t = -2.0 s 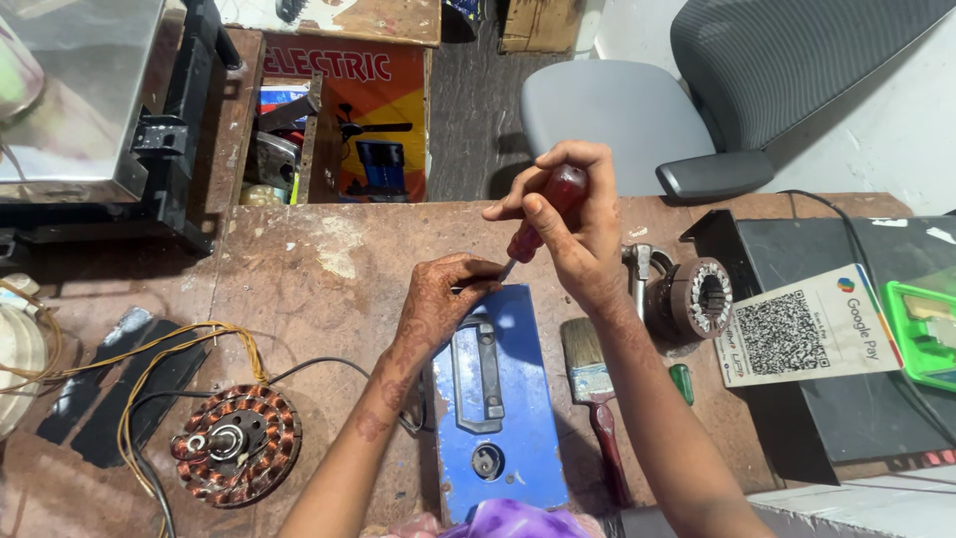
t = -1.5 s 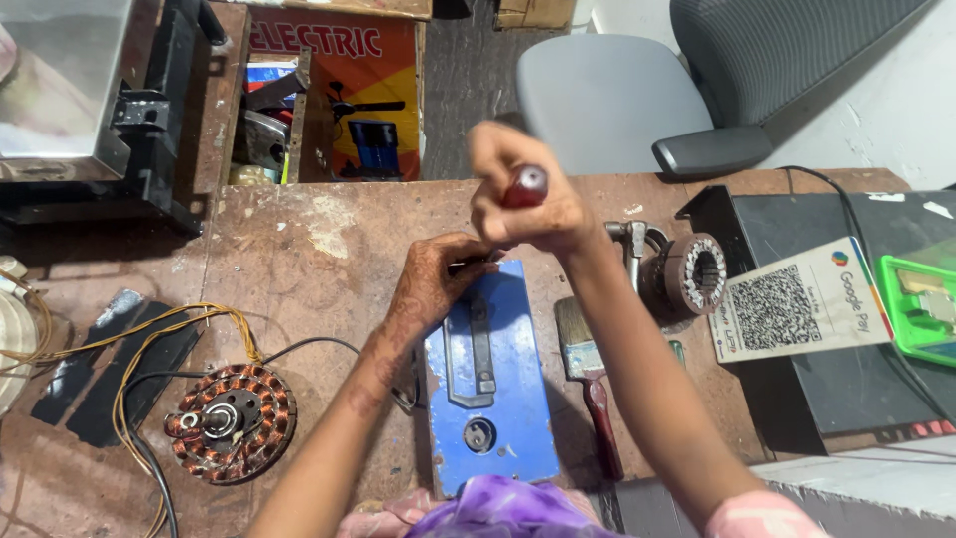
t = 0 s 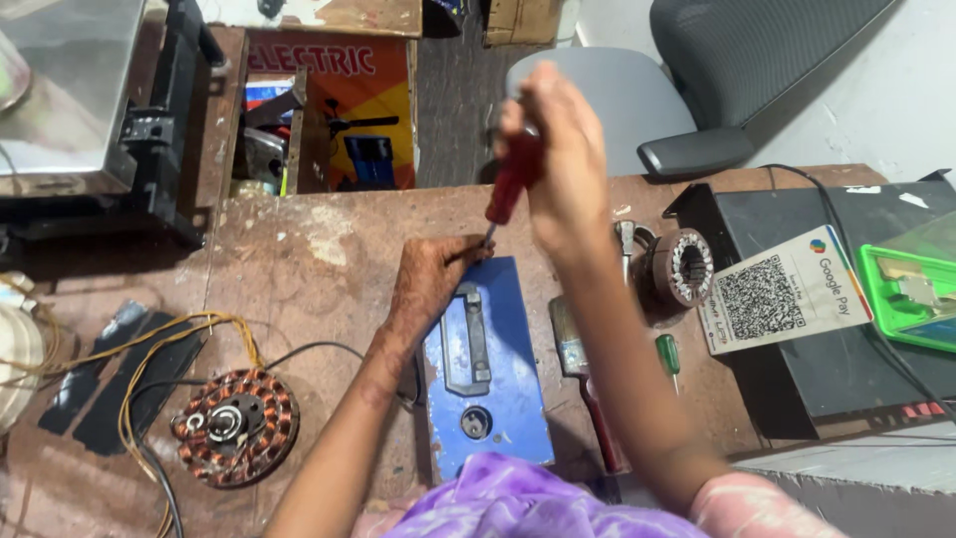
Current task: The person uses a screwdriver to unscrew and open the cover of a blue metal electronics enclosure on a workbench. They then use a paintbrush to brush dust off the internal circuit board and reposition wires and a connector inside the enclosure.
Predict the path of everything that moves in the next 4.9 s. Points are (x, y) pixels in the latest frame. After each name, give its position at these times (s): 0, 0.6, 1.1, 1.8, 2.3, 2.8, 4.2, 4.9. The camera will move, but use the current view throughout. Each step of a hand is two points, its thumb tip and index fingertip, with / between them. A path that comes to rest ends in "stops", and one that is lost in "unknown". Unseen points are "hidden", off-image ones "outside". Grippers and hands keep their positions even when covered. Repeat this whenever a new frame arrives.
red-handled screwdriver: (509, 182) (486, 197) (514, 169) (471, 191) (487, 132) (486, 149) (480, 179) (501, 201)
left hand: (480, 252)/(485, 238) (484, 250)/(483, 235) (479, 251)/(479, 233) (473, 267)/(470, 254) (476, 265)/(469, 254) (480, 258)/(475, 251) (484, 248)/(479, 238) (489, 252)/(480, 239)
right hand: (544, 74)/(521, 111) (509, 94)/(496, 108) (544, 66)/(526, 85) (467, 109)/(465, 148) (444, 87)/(439, 119) (456, 97)/(454, 128) (476, 94)/(456, 117) (499, 110)/(480, 127)

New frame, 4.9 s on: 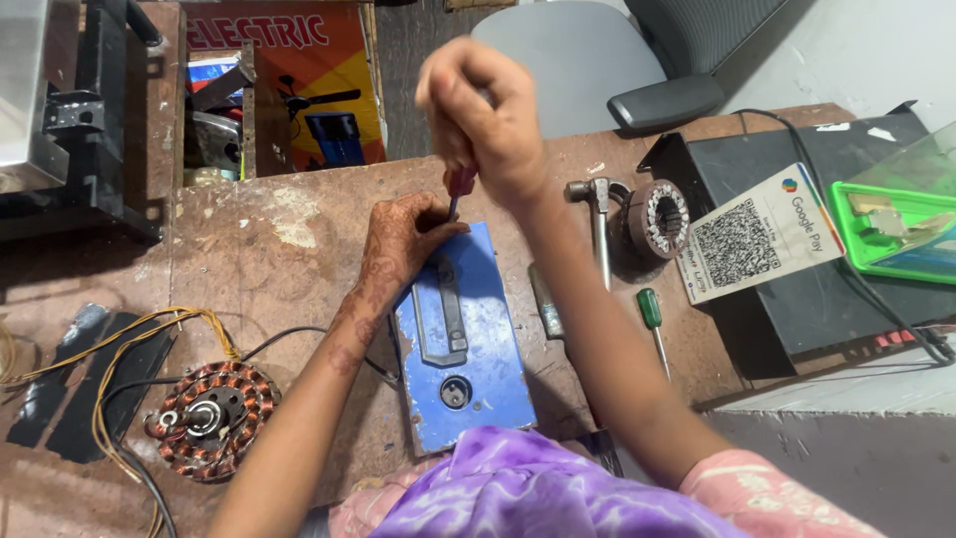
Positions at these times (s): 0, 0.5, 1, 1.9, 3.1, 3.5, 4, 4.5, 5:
red-handled screwdriver: (462, 172) (451, 142) (459, 133) (449, 142) (463, 137) (488, 124) (503, 130) (708, 290) (652, 376)
left hand: (461, 229)/(452, 216) (457, 230)/(444, 219) (462, 227)/(448, 217) (451, 229)/(442, 217) (461, 237)/(446, 217) (453, 233)/(445, 217) (449, 215)/(431, 206) (525, 229)/(525, 221) (450, 237)/(438, 188)
right hand: (449, 73)/(433, 94) (400, 96)/(424, 91) (439, 84)/(419, 75) (415, 61)/(414, 76) (457, 62)/(450, 59) (480, 57)/(486, 40) (559, 25)/(546, 81) (897, 262)/(813, 292) (712, 328)/(705, 334)

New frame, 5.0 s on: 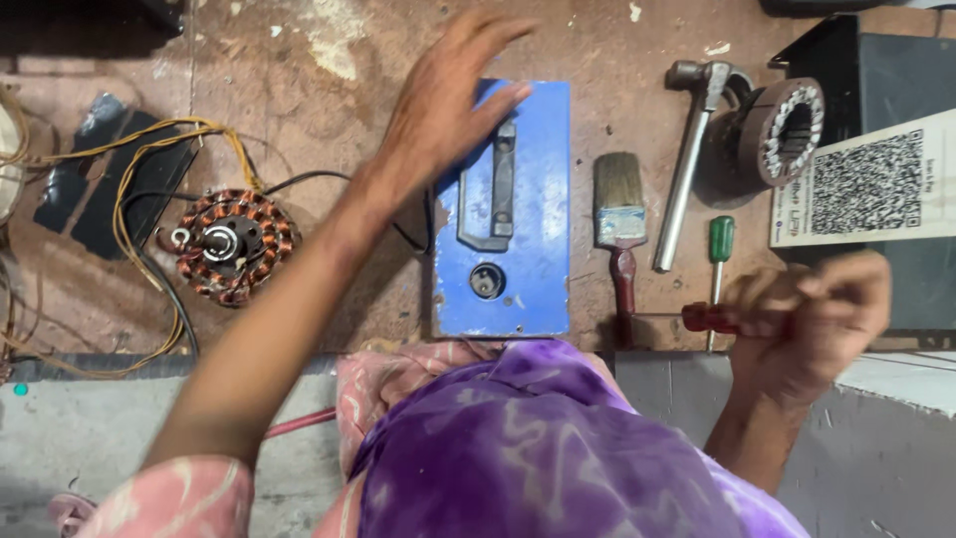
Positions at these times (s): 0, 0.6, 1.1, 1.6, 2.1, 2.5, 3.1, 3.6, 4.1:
red-handled screwdriver: (717, 318) (623, 260) (639, 188) (532, 135) (488, 114) (498, 90) (530, 130) (545, 150) (422, 123)
blue enclosure cover with handle: (502, 209) (503, 136) (517, 97) (517, 95) (509, 105) stops
metal electronics enclosure body: (500, 218) (502, 156) (515, 122) (516, 122) (503, 132) stops
left hand: (521, 102)/(521, 31) (461, 129)/(433, 92) (466, 132)/(446, 103) (473, 144)/(453, 106) (472, 137)/(478, 105) (482, 178)/(485, 158) (471, 197)/(472, 179) (497, 210)/(502, 190) (473, 203)/(491, 182)
right hand: (819, 284)/(803, 288) (551, 259)/(579, 216) (786, 109)/outside (576, 41)/outside outside outside (492, 82)/(503, 53) (659, 111)/(654, 93) (437, 47)/(423, 109)

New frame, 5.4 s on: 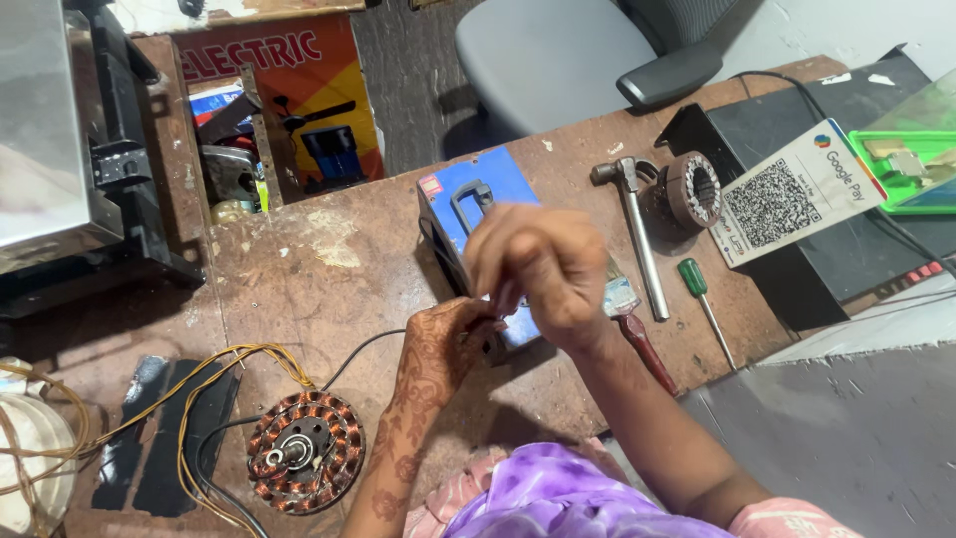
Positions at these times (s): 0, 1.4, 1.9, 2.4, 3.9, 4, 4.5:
red-handled screwdriver: (505, 296) (484, 236) (528, 265) (526, 281) (530, 284) (531, 285) (548, 267)
left hand: (499, 328)/(498, 312) (509, 323)/(510, 306) (506, 319)/(507, 305) (513, 323)/(514, 302) (506, 319)/(504, 307) (500, 321)/(499, 312) (514, 311)/(511, 297)
right hand: (520, 234)/(491, 282) (418, 269)/(466, 272) (568, 275)/(538, 284) (569, 229)/(556, 282) (578, 261)/(521, 297) (569, 242)/(530, 301) (610, 198)/(587, 218)

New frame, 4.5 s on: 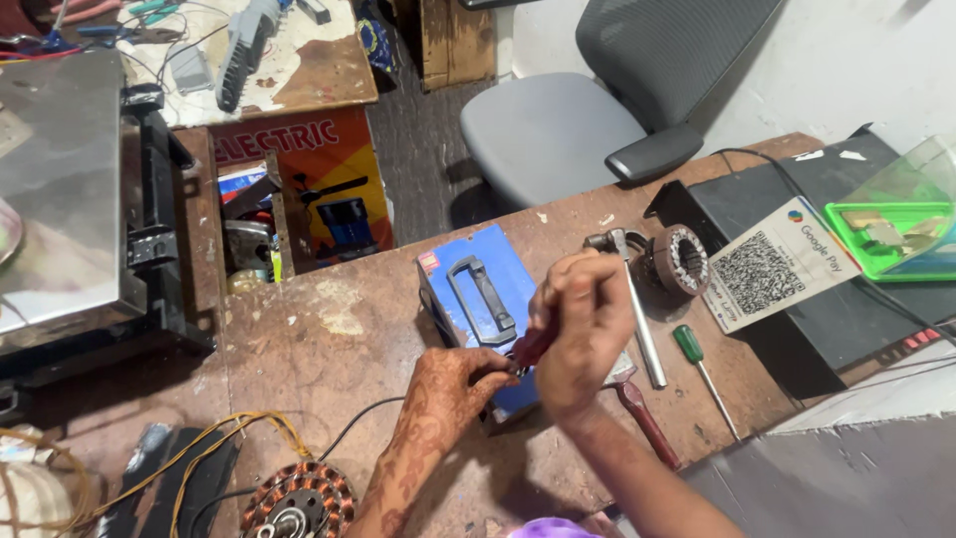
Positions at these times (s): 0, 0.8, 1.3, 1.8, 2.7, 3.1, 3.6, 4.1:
red-handled screwdriver: (533, 344) (524, 334) (505, 318) (513, 321) (519, 322) (520, 337) (499, 325) (510, 335)
left hand: (510, 381)/(507, 367) (504, 387)/(500, 369) (501, 365)/(498, 347) (508, 369)/(496, 355) (508, 381)/(507, 361) (502, 390)/(504, 371) (503, 383)/(503, 362) (503, 378)/(508, 363)
right hand: (587, 281)/(569, 297) (544, 303)/(514, 333) (530, 256)/(499, 259) (533, 263)/(522, 268) (546, 298)/(522, 320) (547, 328)/(526, 345) (520, 259)/(489, 298) (530, 267)/(506, 299)

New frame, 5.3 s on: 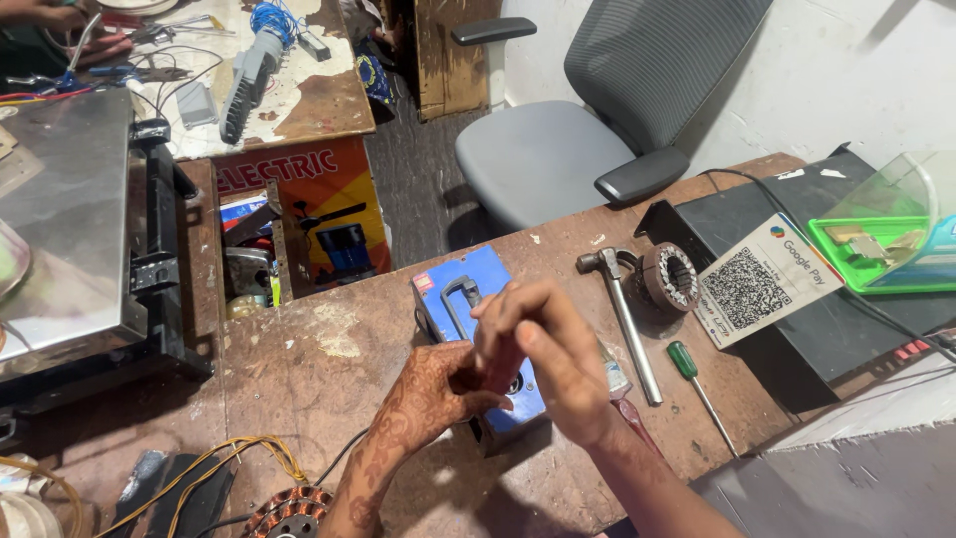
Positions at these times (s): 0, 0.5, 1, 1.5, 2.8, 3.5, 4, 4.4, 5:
red-handled screwdriver: (503, 363) (521, 350) (532, 351) (537, 344) (607, 307) (646, 298) (632, 330) (520, 328) (576, 324)
blue enclosure cover with handle: (480, 332) (480, 332) (480, 332) (480, 332) (480, 332) (495, 334) (487, 338) (485, 335) (519, 313)
left hand: (503, 405)/(486, 388) (509, 401)/(490, 387) (507, 406)/(506, 384) (515, 403)/(503, 379) (486, 388)/(485, 361) (502, 354)/(493, 325) (460, 335)/(424, 305) (427, 340)/(406, 319) (430, 355)/(441, 359)
right hand: (524, 327)/(503, 325) (503, 322)/(512, 295) (491, 351)/(483, 338) (486, 346)/(478, 302) (600, 281)/(610, 269) (683, 287)/(680, 282) (599, 327)/(604, 317) (453, 351)/(479, 306) (514, 295)/(530, 303)

